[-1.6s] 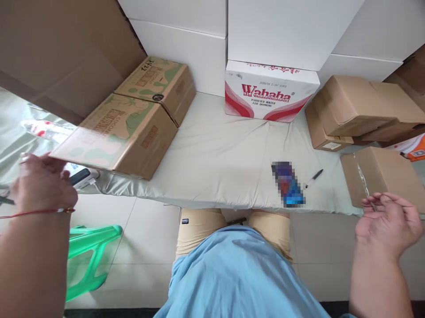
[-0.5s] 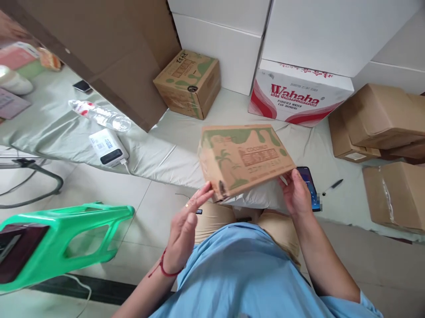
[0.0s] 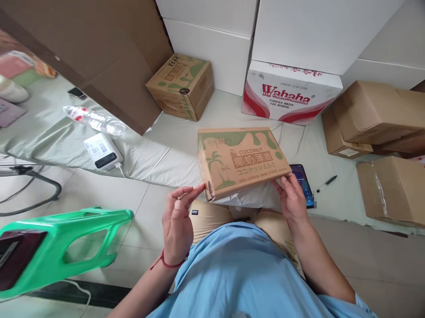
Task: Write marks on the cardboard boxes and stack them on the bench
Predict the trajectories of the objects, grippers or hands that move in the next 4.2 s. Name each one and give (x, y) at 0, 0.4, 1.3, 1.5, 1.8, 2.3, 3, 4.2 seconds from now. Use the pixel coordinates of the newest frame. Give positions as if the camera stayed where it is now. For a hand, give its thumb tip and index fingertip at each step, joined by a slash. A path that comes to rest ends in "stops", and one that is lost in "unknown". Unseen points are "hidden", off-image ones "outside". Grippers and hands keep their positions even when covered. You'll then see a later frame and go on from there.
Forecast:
green-printed coconut cardboard box: (243, 162) (230, 163) (233, 162) (233, 159) (248, 153) (252, 153) (230, 156) (229, 159)
left hand: (178, 199)/(191, 191) (175, 196)/(183, 193) (172, 191)/(179, 183) (185, 185)/(189, 176) (189, 183)/(199, 174) (212, 190)/(211, 175) (206, 197)/(194, 177) (199, 190)/(195, 178)
right hand: (282, 176)/(279, 171) (269, 192)/(274, 171) (275, 198)/(279, 177) (274, 193)/(277, 174) (281, 183)/(290, 162) (277, 183)/(282, 170) (269, 190)/(274, 171) (263, 197)/(264, 178)

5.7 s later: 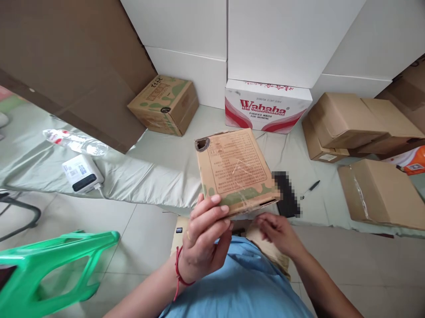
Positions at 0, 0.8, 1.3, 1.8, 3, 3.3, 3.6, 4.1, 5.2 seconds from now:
pen with black tip: (313, 185) (305, 158) (285, 97) (222, 110) (217, 108) (221, 107) (226, 105) (216, 115) (318, 187)
left hand: (225, 224)/(232, 227) (236, 217)/(236, 203) (235, 218)/(236, 204) (235, 217)/(237, 208) (239, 217)/(239, 210) (235, 217)/(239, 209) (237, 216)/(237, 210) (235, 217)/(237, 208) (197, 206)/(199, 188)
right hand: (260, 216)/(256, 222) (315, 187)/(313, 190) (253, 102)/(257, 100) (204, 123)/(212, 134) (194, 120)/(203, 130) (200, 121)/(209, 129) (206, 118)/(216, 129) (195, 130)/(201, 137) (322, 194)/(313, 189)

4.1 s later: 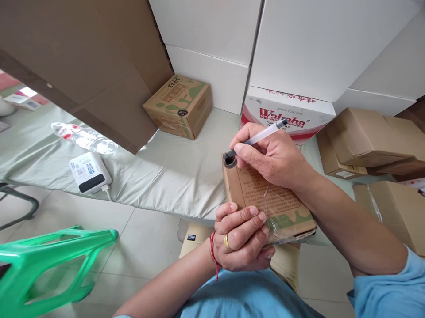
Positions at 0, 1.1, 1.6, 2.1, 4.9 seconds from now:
green-printed coconut cardboard box: (268, 198) (254, 189) (265, 168) (275, 150) (255, 142)
pen with black tip: (261, 135) (334, 204) (328, 201) stops
black smartphone: (307, 214) (307, 214) (307, 214) (307, 214) (298, 208)
left hand: (268, 246)/(268, 235) (213, 220)/(214, 198) unknown
right hand: (232, 147)/(237, 154) (338, 213)/(327, 206) unknown

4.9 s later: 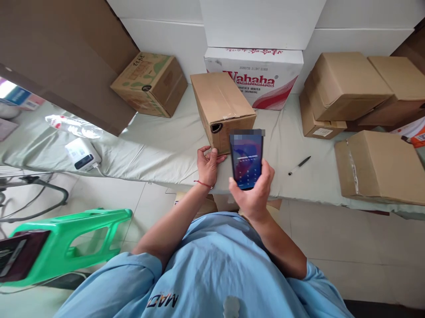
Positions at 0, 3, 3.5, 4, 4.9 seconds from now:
green-printed coconut cardboard box: (222, 110) hidden (366, 139) stops
black smartphone: (247, 160) (264, 179) stops
left hand: (215, 148)/(210, 148) (222, 156)/(221, 157) unknown

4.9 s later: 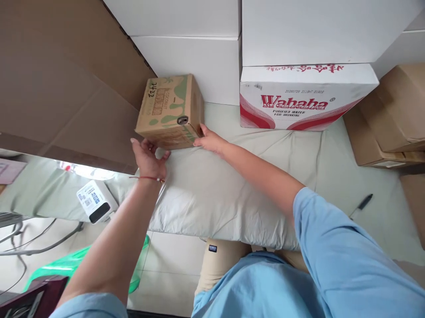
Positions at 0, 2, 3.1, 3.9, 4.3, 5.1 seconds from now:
green-printed coconut cardboard box numbered 2422: (171, 111) (242, 234) (242, 266) (239, 278) (237, 233) (230, 238)
left hand: (129, 138)/(153, 138) (163, 303)/(184, 243) (146, 274)/(157, 264) (167, 282)/(172, 241) (178, 273)/(187, 248) (195, 285)/(175, 236)

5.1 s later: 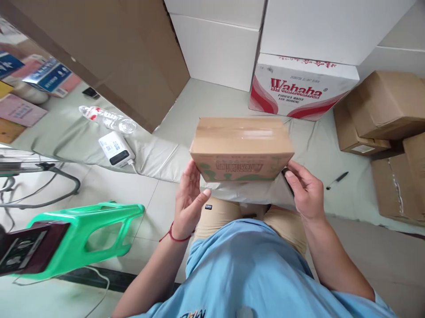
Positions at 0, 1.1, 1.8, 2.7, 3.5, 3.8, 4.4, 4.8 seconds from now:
green-printed coconut cardboard box numbered 2422: (242, 148) (236, 162) (232, 157) (246, 172) (231, 200) (240, 182) stops
pen with black tip: (341, 178) (341, 178) (341, 178) (341, 178) (341, 178) (341, 178) (340, 176) (369, 160)
left hand: (209, 190)/(195, 160) (189, 175)/(184, 155) (176, 173)/(188, 174) (116, 219)/(165, 193) (175, 183)/(170, 180) (212, 172)/(201, 160) (266, 215)/(280, 186) (266, 213)/(280, 186)
right hand: (287, 173)/(285, 161) (279, 178)/(277, 161) (281, 190)/(272, 175) (301, 193)/(303, 157) (277, 197)/(275, 169) (289, 174)/(282, 165) (344, 184)/(334, 180) (351, 170)/(355, 171)

